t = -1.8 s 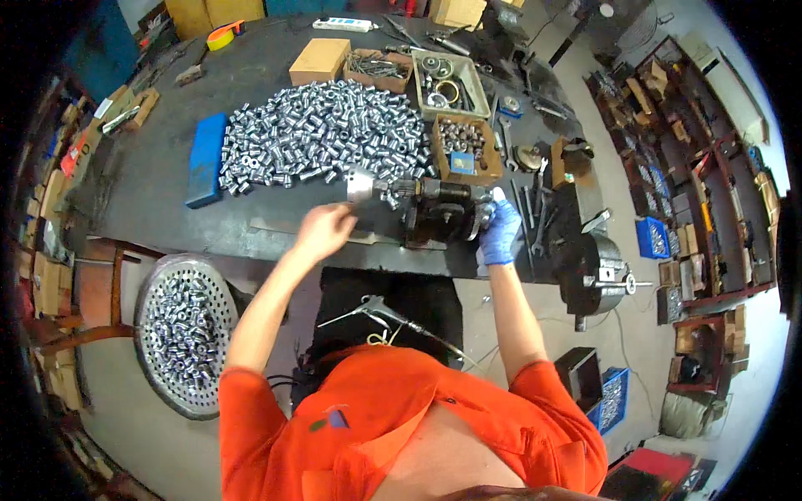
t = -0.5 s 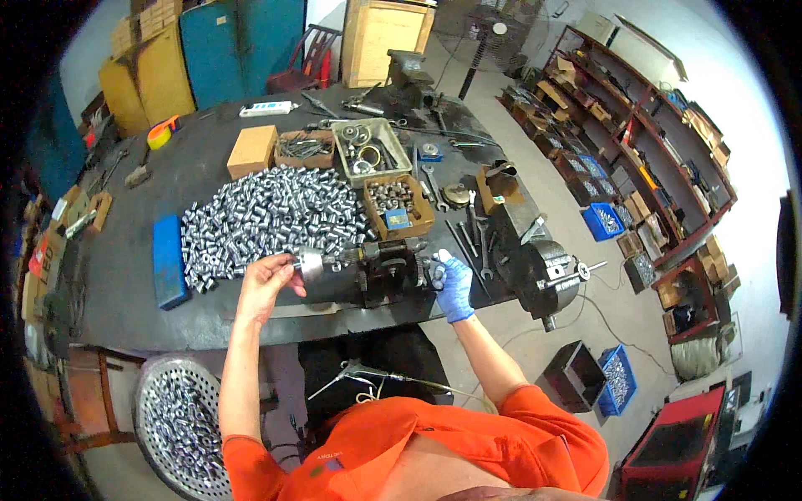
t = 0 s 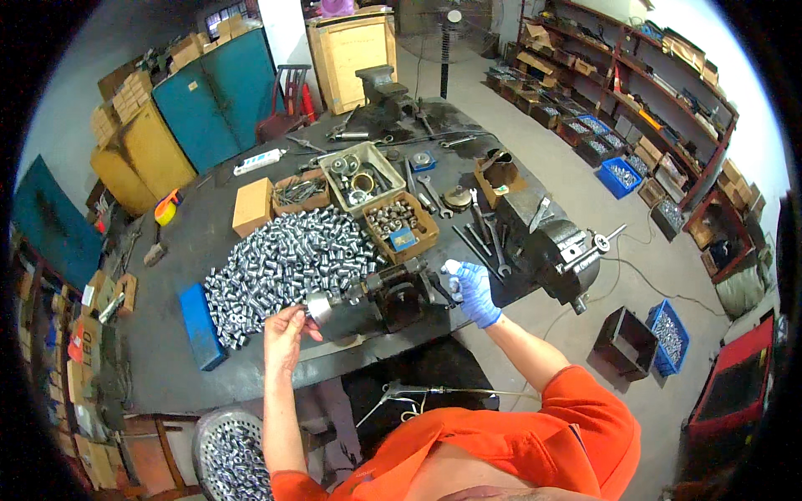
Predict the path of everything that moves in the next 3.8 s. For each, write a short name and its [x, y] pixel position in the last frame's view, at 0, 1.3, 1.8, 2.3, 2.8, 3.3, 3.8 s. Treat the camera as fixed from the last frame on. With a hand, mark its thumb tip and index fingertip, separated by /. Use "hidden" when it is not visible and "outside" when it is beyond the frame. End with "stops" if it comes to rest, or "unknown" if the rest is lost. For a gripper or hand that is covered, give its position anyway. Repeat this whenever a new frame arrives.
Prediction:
black hand crank of tapping machine: [441, 287] [447, 272] [452, 269] [436, 245] [455, 284] [448, 272] [451, 273]
small shiny metal sleeve: [302, 311] [315, 310] [311, 307] [280, 352] hidden hidden hidden
left hand: [303, 313]/[310, 306] [314, 311]/[318, 308] [306, 307]/[315, 314] [274, 354]/[276, 351] [232, 482]/[221, 481] [373, 310]/[369, 298] [330, 327]/[329, 319]
right hand: [453, 264]/[448, 273] [445, 245]/[437, 257] [471, 220]/[455, 228] [430, 209]/[426, 214] [467, 255]/[460, 260] [452, 250]/[445, 258] [454, 254]/[446, 260]

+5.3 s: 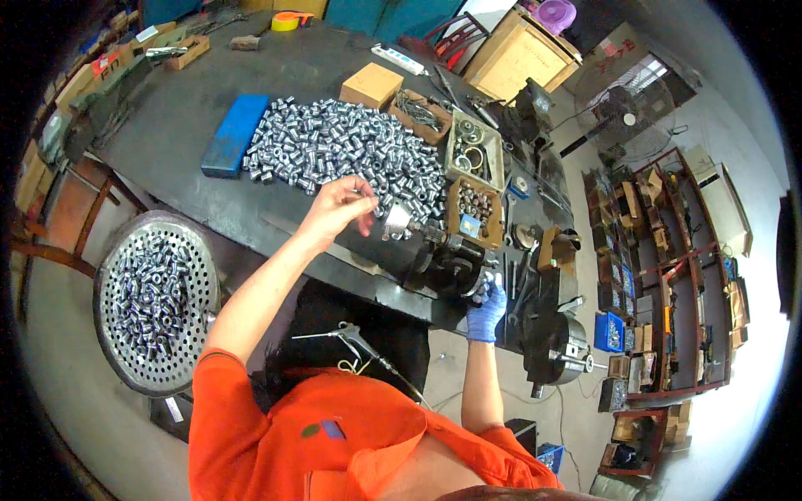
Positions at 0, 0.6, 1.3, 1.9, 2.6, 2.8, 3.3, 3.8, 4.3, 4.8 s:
black hand crank of tapping machine: [484, 284] [483, 284] [499, 280] [483, 285] [500, 280] [482, 287] stops
small shiny metal sleeve: [377, 204] [381, 209] [381, 210] [383, 212] [377, 209] [377, 208] [182, 261] hidden hidden hidden
left hand: [374, 198]/[374, 201] [380, 202]/[382, 206] [378, 215]/[383, 209] [378, 218]/[384, 208] [380, 201]/[372, 222] [379, 199]/[368, 220] [180, 262]/[175, 272] [227, 229]/[223, 219] [396, 236]/[388, 237] [369, 240]/[366, 232]
right hand: [500, 276]/[489, 276] [505, 273]/[493, 274] [550, 252]/[529, 248] [499, 268]/[489, 268] [549, 261]/[531, 255] [512, 282]/[497, 281] [500, 263]/[493, 267] [497, 265]/[489, 268] stops

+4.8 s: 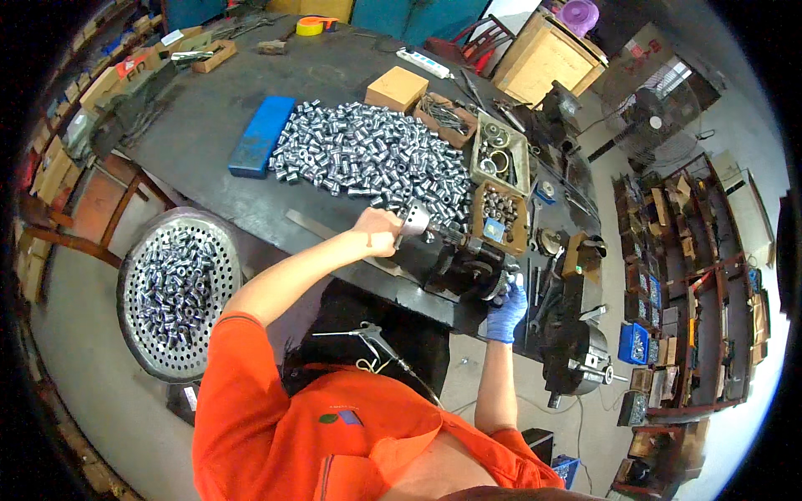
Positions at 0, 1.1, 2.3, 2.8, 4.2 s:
black hand crank of tapping machine: [504, 287] [508, 302] [520, 258] [512, 276] [503, 291]
left hand: [392, 241]/[390, 233] [399, 220]/[408, 210] [408, 203]/[396, 223] [406, 201]/[397, 221] [412, 237]/[410, 230]
right hand: [521, 276]/[509, 273] [552, 287]/[534, 284] [547, 232]/[541, 230] [518, 249]/[509, 247] [523, 282]/[511, 280]

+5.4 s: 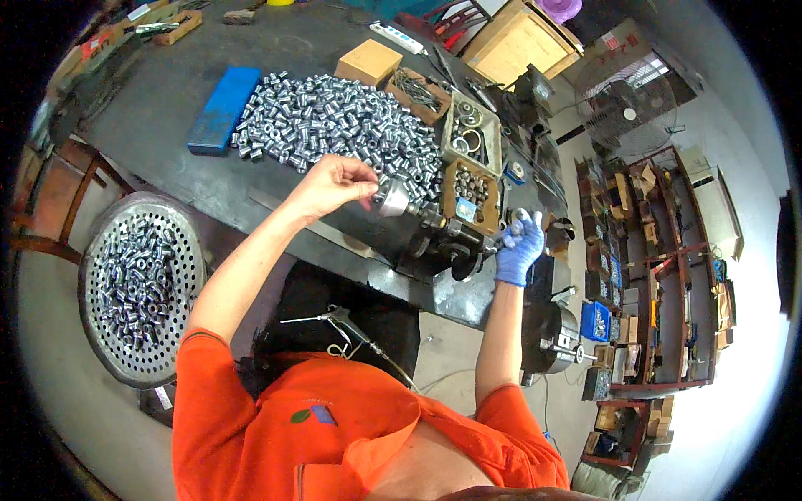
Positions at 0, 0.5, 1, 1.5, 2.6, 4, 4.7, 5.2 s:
black hand crank of tapping machine: [494, 249] [477, 274] [487, 241] [501, 252] [472, 282] [462, 270] stops
small shiny metal sleeve: hidden hidden hidden hidden hidden [339, 176] [354, 180] [357, 181]
left hand: [373, 190]/[377, 184] [376, 197]/[381, 189] [385, 185]/[379, 182] [384, 176]/[370, 191] [130, 260]/[123, 270] [326, 176]/[331, 166] [353, 187]/[356, 186] [352, 187]/[357, 183]
right hand: [540, 215]/[527, 213] [493, 262]/[486, 260] [500, 214]/[497, 210] [548, 235]/[533, 231] [511, 274]/[495, 269] [484, 260]/[473, 259] stops

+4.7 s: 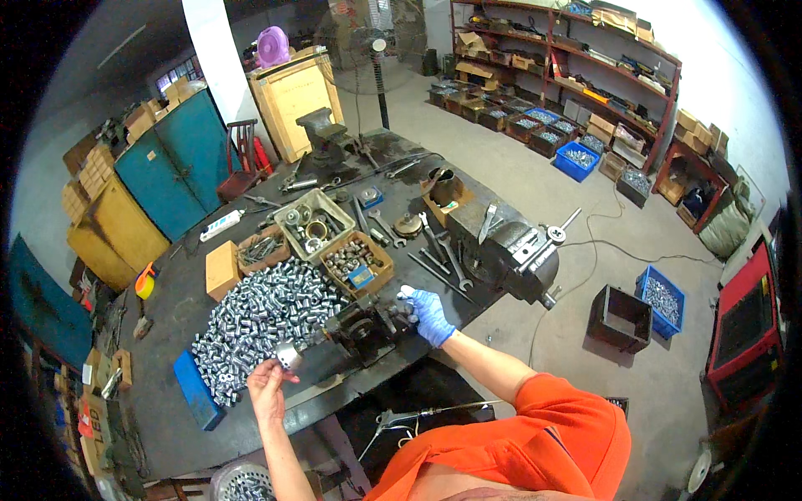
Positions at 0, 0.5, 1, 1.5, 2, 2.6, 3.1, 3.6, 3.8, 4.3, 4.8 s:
right hand: [407, 289]/[403, 296] [407, 288]/[403, 296] [407, 288]/[403, 296] [408, 288]/[404, 296] [408, 288]/[404, 296] [410, 290]/[405, 298] [409, 291]/[404, 300] [407, 287]/[400, 293] [409, 292]/[404, 299] [403, 280]/[396, 289] [399, 257]/[392, 267]

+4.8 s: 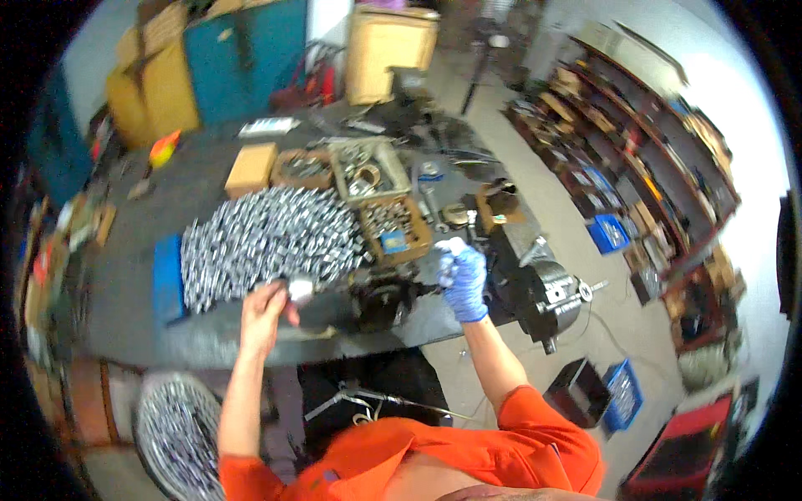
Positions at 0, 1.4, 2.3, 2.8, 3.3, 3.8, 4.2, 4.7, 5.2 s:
black hand crank of tapping machine: [434, 287] [438, 272] [443, 277] [436, 263] [430, 252] [434, 265] [427, 260] [436, 296] [429, 255]
right hand: [454, 243]/[441, 249] [456, 217]/[445, 223] [471, 225]/[452, 230] [455, 211]/[443, 214] [438, 202]/[430, 211] [452, 213]/[441, 220] [420, 218]/[419, 229] [466, 256]/[450, 265] [449, 211]/[440, 216]

